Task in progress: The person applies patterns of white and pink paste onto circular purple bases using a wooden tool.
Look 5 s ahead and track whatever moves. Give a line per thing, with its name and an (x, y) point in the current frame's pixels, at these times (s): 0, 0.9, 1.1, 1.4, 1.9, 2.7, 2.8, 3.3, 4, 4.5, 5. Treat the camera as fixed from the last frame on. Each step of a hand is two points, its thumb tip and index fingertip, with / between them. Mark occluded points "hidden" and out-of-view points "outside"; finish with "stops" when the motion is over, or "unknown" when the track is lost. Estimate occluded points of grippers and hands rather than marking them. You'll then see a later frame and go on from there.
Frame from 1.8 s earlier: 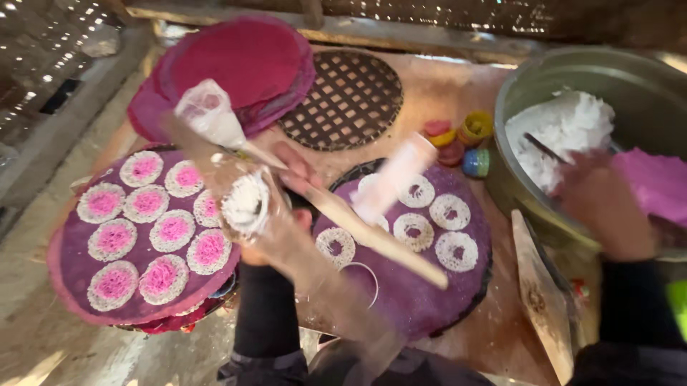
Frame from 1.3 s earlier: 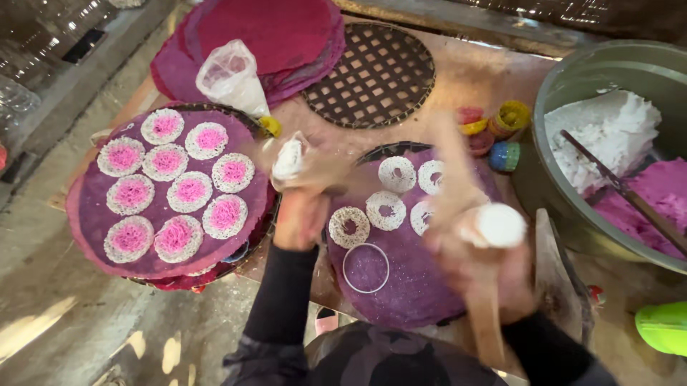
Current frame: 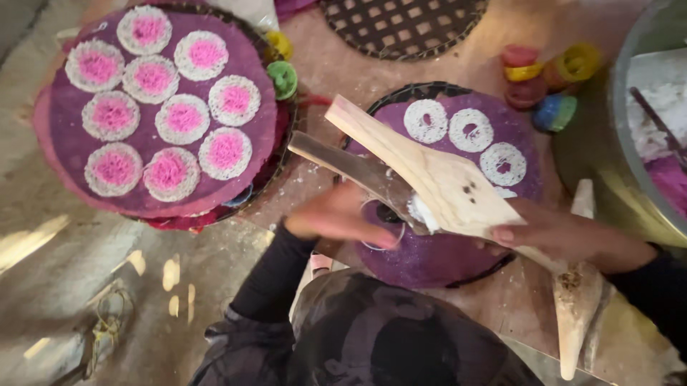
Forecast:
wooden press half with metal cylinder: (413, 209) (380, 227) (385, 232) (390, 221) (381, 235) (349, 192) (352, 194) (370, 195) (445, 225) (430, 222) (440, 214)
wooden press half with plunger: (456, 195) (407, 209) (413, 213) (418, 204) (405, 217) (352, 156) (356, 159) (379, 158) (479, 213) (459, 212) (469, 205)
thin white ring mold: (381, 225) (375, 228) (375, 228) (375, 228) (375, 228) (381, 225) (380, 227) (427, 220) (431, 215) stops
left hand: (383, 233)/(388, 136) (259, 160)/(289, 179) (272, 163)/(295, 180) (287, 156)/(305, 179) (269, 163)/(292, 184) (375, 195)/(363, 168) (378, 197)/(368, 170) (394, 199)/(383, 168) (319, 112)/(377, 129) (343, 132)/(352, 165) (357, 137)/(362, 167)
right hand: (494, 235)/(474, 224) (435, 225)/(434, 217) (443, 227)/(459, 228) (443, 225)/(462, 230) (431, 237)/(451, 237) (378, 253)/(396, 195) (376, 252)/(396, 193) (423, 245)/(441, 198) (511, 245)/(497, 240) (480, 233)/(507, 254) (494, 234)/(518, 237)

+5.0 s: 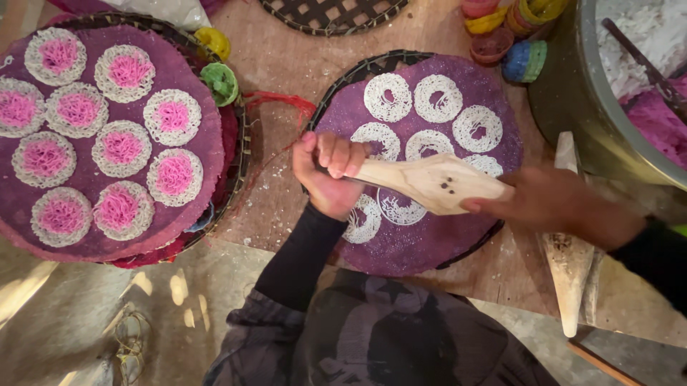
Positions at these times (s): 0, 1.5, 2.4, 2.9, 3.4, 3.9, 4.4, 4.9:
wooden press half with metal cylinder: (413, 199) (424, 183) (433, 201) (404, 204) (425, 216) (370, 225) (386, 204) (424, 191)
wooden press half with plunger: (442, 184) (464, 175) (499, 141) (535, 252) (659, 124) (426, 104) (420, 90) (451, 79)
long dark paste knife: (647, 66) (647, 66) (647, 66) (647, 66) (647, 66) (647, 66) outside (685, 116)
left hand: (308, 135)/(320, 166) (386, 214)/(395, 198) (438, 184)/(438, 163) (387, 238)/(393, 211) (454, 242)/(459, 176) (355, 142)/(381, 130) (366, 140)/(376, 126) (424, 147)/(407, 112)
right hand: (473, 209)/(501, 204) (482, 205)/(478, 189) (495, 31)/outside (497, 249)/(521, 249) outside (609, 95)/(616, 82) outside (660, 94)/(655, 81)

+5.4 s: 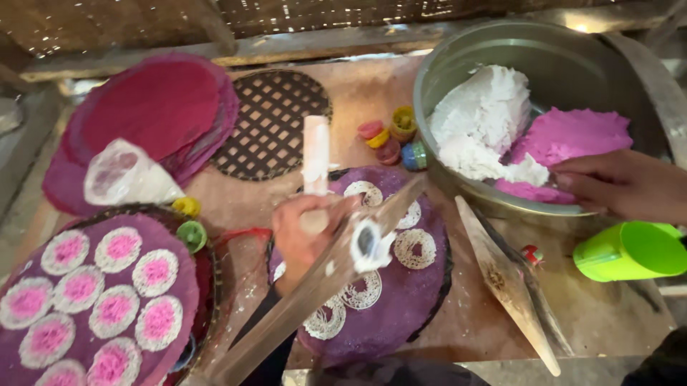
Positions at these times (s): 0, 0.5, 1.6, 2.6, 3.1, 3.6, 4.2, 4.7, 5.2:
wooden press half with metal cylinder: (360, 249) (363, 230) (316, 206) (330, 232) (318, 226) (331, 235) (214, 289) (269, 271) (345, 301)
wooden press half with plunger: (316, 198) (311, 193) (277, 173) (265, 195) (277, 190) (294, 202) (326, 273) (390, 319) (455, 265)
long dark paste knife: (564, 177) hidden (370, 238) (413, 242) (416, 256) (399, 273) (520, 170) (489, 196) (489, 196)
scoop of white paste: (526, 172) (380, 223) (341, 189) (343, 220) (340, 213) (347, 235) (202, 286) (263, 262) (355, 300)
left hand: (361, 219)/(347, 201) (357, 209)/(348, 199) (324, 184)/(300, 166) (315, 193)/(303, 188) (325, 210)/(317, 198) (319, 202)/(299, 203) (200, 299)/(241, 247) (309, 250)/(324, 230) (373, 314)/(356, 284)
right hand: (564, 186)/(554, 188) (429, 242)/(421, 215) (415, 292)/(397, 253) (505, 293)/(467, 246) (498, 292)/(466, 251) (433, 292)/(424, 268) (491, 166)/(499, 159) (395, 304)/(387, 277) (437, 323)/(455, 222)

